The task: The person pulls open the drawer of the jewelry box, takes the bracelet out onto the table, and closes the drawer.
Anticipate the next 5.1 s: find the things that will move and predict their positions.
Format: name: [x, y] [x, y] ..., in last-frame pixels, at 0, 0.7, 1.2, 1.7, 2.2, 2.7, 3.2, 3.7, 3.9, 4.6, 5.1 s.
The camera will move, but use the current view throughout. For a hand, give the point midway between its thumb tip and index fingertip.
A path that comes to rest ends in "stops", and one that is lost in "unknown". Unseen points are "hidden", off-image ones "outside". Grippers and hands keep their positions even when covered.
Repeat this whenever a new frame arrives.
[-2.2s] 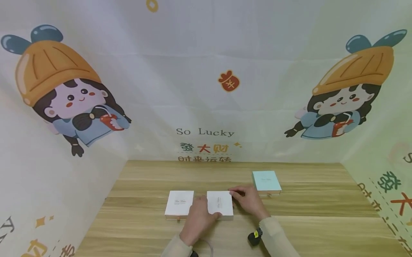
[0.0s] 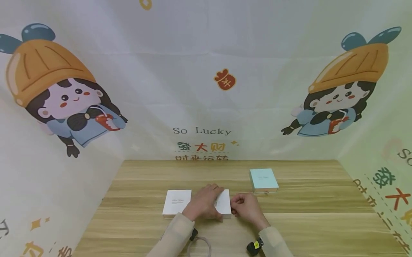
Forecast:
right hand: [224, 198] [228, 199] [232, 200] [237, 200] [241, 200] [244, 199] [245, 199] [245, 196] [244, 194] [227, 197] [226, 195]

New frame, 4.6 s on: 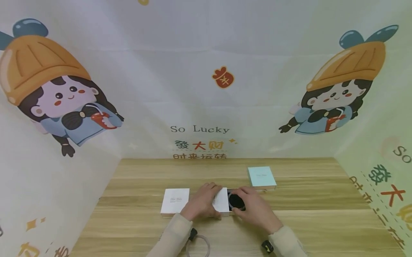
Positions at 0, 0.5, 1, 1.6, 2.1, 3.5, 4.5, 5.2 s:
translucent bangle bracelet: [238, 201] [237, 200] [236, 200] [236, 200] [237, 199] [225, 242] stops
right hand: [225, 195] [224, 194] [223, 195] [223, 195] [224, 193] [212, 234] [211, 240] [221, 214]

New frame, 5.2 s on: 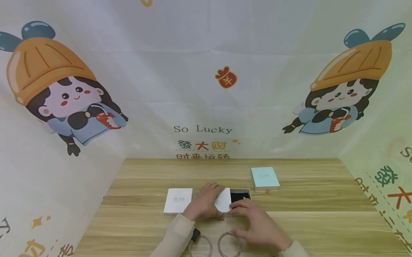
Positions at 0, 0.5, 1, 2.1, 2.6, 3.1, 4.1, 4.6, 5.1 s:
right hand: [223, 214] [232, 190] [247, 183] [245, 198] [245, 199] [244, 198] [233, 197] [227, 198] [225, 197]

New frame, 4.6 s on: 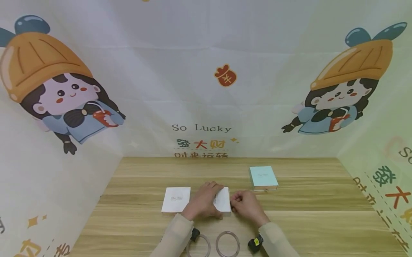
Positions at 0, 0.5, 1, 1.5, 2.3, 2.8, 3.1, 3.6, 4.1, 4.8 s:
left hand: [218, 196] [217, 195] [214, 188] [203, 192] [206, 199] [203, 194] [201, 191] [201, 186] stops
right hand: [225, 197] [224, 196] [223, 188] [220, 184] [220, 189] [223, 193] [224, 197] [223, 202] stops

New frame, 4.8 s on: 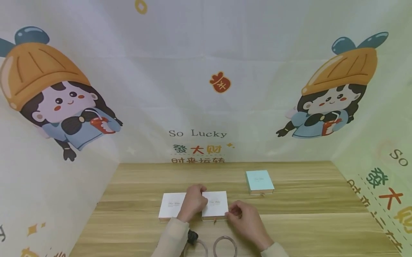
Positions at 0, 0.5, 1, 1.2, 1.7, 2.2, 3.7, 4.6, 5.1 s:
mint green jewelry box: [260, 181] [260, 181] [260, 181] [260, 181] [260, 181] [260, 181] [257, 184] [254, 192] [254, 196]
left hand: [199, 190] [209, 183] [220, 176] [226, 174] [237, 170] [242, 171] [240, 179] [240, 191] [242, 196]
right hand: [221, 206] [231, 192] [246, 180] [252, 178] [261, 180] [261, 182] [260, 184] [255, 182] [253, 184]

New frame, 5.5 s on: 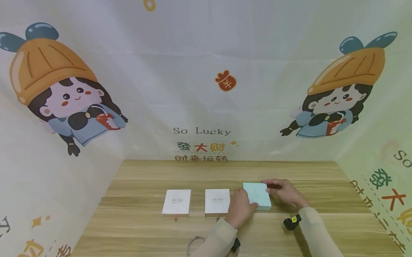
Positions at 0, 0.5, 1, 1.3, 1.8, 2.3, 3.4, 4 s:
left hand: [245, 197] [245, 197] [244, 197] [243, 193] [250, 189] [254, 192] stops
right hand: [255, 182] [255, 182] [255, 182] [256, 180] [260, 185] [260, 190] [260, 192] [264, 193]

